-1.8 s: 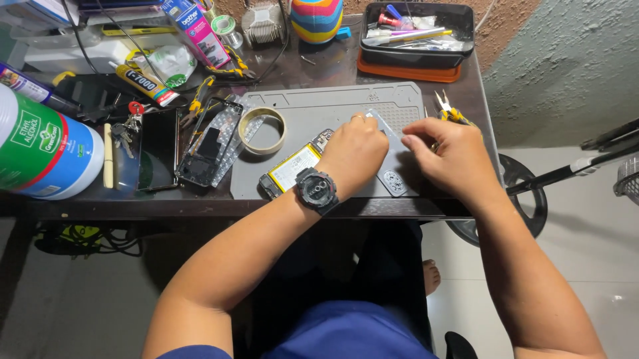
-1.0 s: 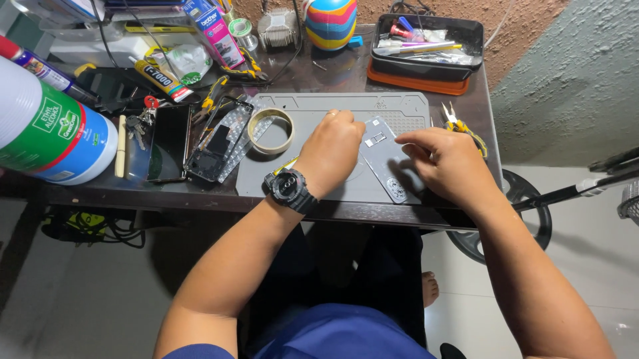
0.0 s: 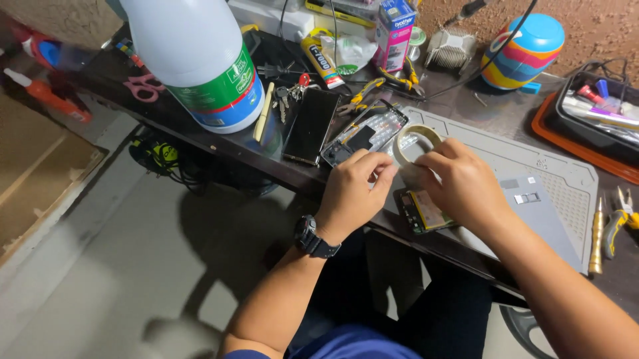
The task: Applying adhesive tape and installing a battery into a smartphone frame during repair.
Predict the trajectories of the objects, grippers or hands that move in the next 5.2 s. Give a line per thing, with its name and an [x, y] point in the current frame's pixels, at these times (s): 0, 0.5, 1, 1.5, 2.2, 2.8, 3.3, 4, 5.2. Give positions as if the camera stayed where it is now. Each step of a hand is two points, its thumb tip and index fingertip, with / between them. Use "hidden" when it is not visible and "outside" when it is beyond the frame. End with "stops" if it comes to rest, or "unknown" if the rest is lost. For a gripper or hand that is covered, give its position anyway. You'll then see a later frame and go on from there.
roll of masking tape: [417, 148] [449, 150] [489, 175] [488, 195] [468, 203] [487, 211] [482, 212] [486, 203] [412, 135]
strip of masking tape: hidden hidden hidden [531, 195] [533, 221] [530, 216] hidden hidden [570, 212]
left hand: [393, 167]/[391, 166] [434, 177]/[439, 155] [465, 201]/[496, 196] [481, 201]/[484, 189] [481, 166]/[485, 186] [518, 248]/[531, 182] [512, 247]/[524, 184] [507, 235]/[533, 178] [431, 167]/[443, 119]
right hand: [419, 171]/[420, 164] [483, 170]/[476, 166] [538, 181]/[533, 182] [552, 194]/[537, 198] [504, 230]/[522, 198] [544, 206]/[541, 199] [531, 211]/[534, 207] [541, 214]/[536, 217] [577, 214]/[587, 180]

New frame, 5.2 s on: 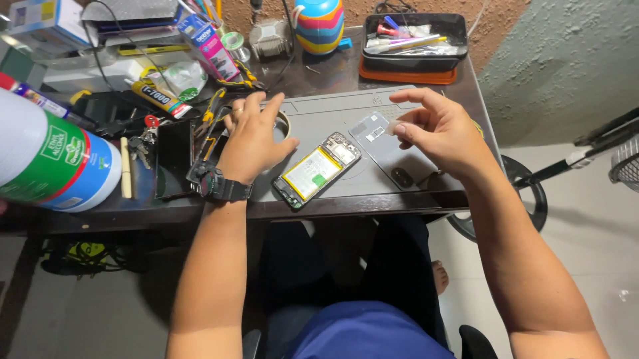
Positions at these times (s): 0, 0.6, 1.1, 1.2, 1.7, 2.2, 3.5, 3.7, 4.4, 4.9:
strip of masking tape: [394, 129] [385, 122] [378, 133] stops
left hand: [292, 144]/[280, 99] [376, 120]/[376, 117] [369, 125]/[369, 126] [372, 124]/[371, 126] [363, 121]/[370, 127] [371, 125]/[368, 127] [374, 133]/[365, 131] [362, 134]/[366, 130] [369, 129]/[361, 135] [362, 132]/[366, 131]
right hand: [398, 128]/[392, 99] [394, 122]/[394, 114] [388, 132]/[386, 128] [386, 132]/[386, 128] [380, 134]/[387, 139] [385, 136]/[389, 136] [412, 151]/[391, 150] [413, 148]/[390, 139] [413, 149]/[392, 153] [414, 149]/[399, 145]

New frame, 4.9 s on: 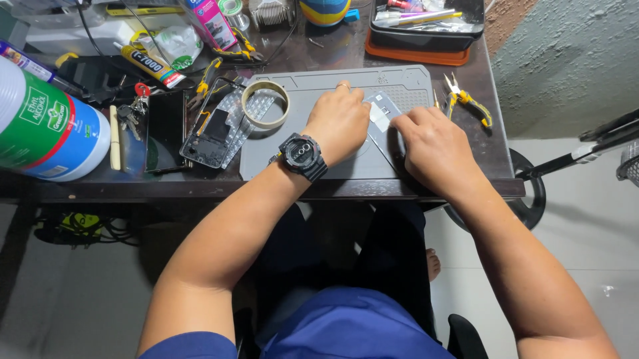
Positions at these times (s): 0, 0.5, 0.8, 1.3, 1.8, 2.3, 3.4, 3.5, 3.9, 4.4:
roll of masking tape: [266, 105] [266, 105] [266, 105] [266, 105] [260, 99] [256, 98] [250, 95] stops
opened smartphone with yellow-edged battery: [333, 152] [333, 152] [333, 152] [329, 143] [307, 129] [300, 129] [291, 126] [290, 124] [282, 112] [274, 126]
gray phone back cover: [392, 136] [392, 136] [391, 133] [387, 131] [391, 121] [390, 120] [367, 122] stops
strip of masking tape: [379, 118] [379, 118] [379, 118] [378, 116] [382, 108] [382, 106] [349, 124] stops
left hand: [360, 111]/[364, 111] [362, 107]/[360, 112] [342, 109]/[342, 115] [338, 159]/[324, 112] [326, 138]/[291, 109] [326, 134]/[289, 115] [317, 145]/[301, 115] [318, 144]/[304, 115] [298, 115]/[305, 100] [314, 135]/[316, 124]
right hand: [413, 132]/[398, 127] [411, 132]/[390, 124] [404, 140]/[402, 120] [396, 157]/[399, 123] [389, 145]/[393, 145] [388, 146]/[393, 117] [384, 141]/[368, 134] [388, 140]/[369, 132] [398, 117]/[391, 110] [396, 72]/[391, 66]

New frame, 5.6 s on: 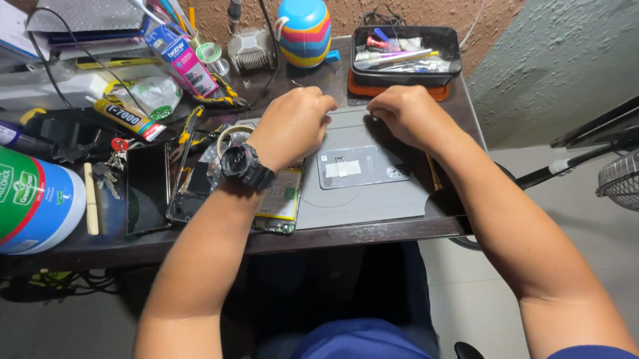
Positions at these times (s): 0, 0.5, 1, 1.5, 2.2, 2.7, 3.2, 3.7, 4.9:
left hand: [324, 120]/[327, 113] [323, 133]/[328, 127] [319, 129]/[325, 124] [316, 130]/[322, 123] [315, 131]/[320, 123] [317, 131]/[321, 124] [349, 180]/[357, 143] [345, 176]/[355, 134] [346, 176]/[353, 132]
right hand: [371, 111]/[370, 111] [369, 116]/[370, 123] [384, 107]/[374, 105] [379, 113]/[375, 110] [367, 117]/[372, 125] [364, 102]/[369, 116] [371, 117]/[370, 119] [373, 122]/[370, 121] [375, 148]/[371, 147]

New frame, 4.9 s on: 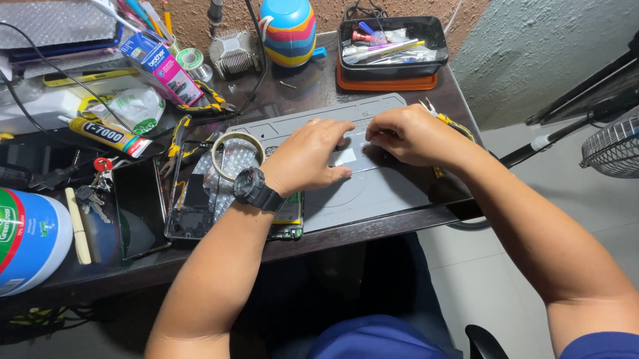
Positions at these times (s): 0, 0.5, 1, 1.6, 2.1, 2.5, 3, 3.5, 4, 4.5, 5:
left hand: [349, 171]/[351, 126] [350, 171]/[351, 146] [351, 172]/[354, 148] [338, 151]/[343, 138] [338, 149]/[342, 137] [336, 147]/[340, 134] [336, 149]/[339, 137] [338, 150]/[341, 138] [340, 149]/[338, 146] [338, 150]/[341, 146] [340, 156]/[347, 153]
right hand: [374, 139]/[370, 139] [386, 145]/[383, 143] [382, 150]/[375, 148] [371, 113]/[362, 115] [372, 119]/[368, 121] [365, 110]/[374, 118] [362, 105]/[374, 117] [366, 111]/[367, 114] [373, 151]/[369, 146] [372, 150]/[369, 147] [380, 138]/[376, 138]

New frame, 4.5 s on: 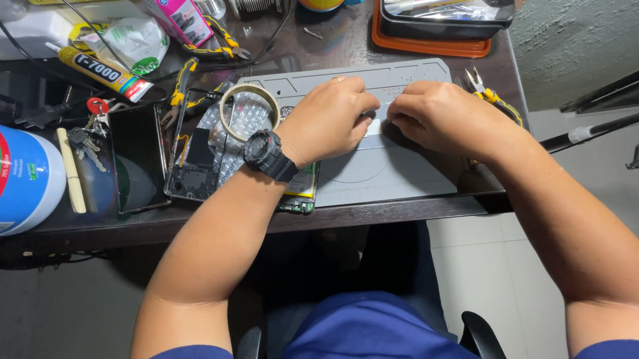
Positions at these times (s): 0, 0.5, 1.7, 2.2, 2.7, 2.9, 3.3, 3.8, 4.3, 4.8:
left hand: [365, 119]/[369, 114] [366, 127]/[374, 124] [368, 127]/[378, 125] [371, 130]/[380, 123] [368, 124]/[379, 117] stops
right hand: [402, 123]/[400, 120] [415, 110]/[411, 110] [411, 130]/[403, 130] [427, 84]/[421, 80] [413, 71]/[419, 76] [410, 72]/[418, 75] [405, 66]/[415, 71] [406, 122]/[408, 113] [407, 112]/[417, 116] [410, 111]/[415, 111]

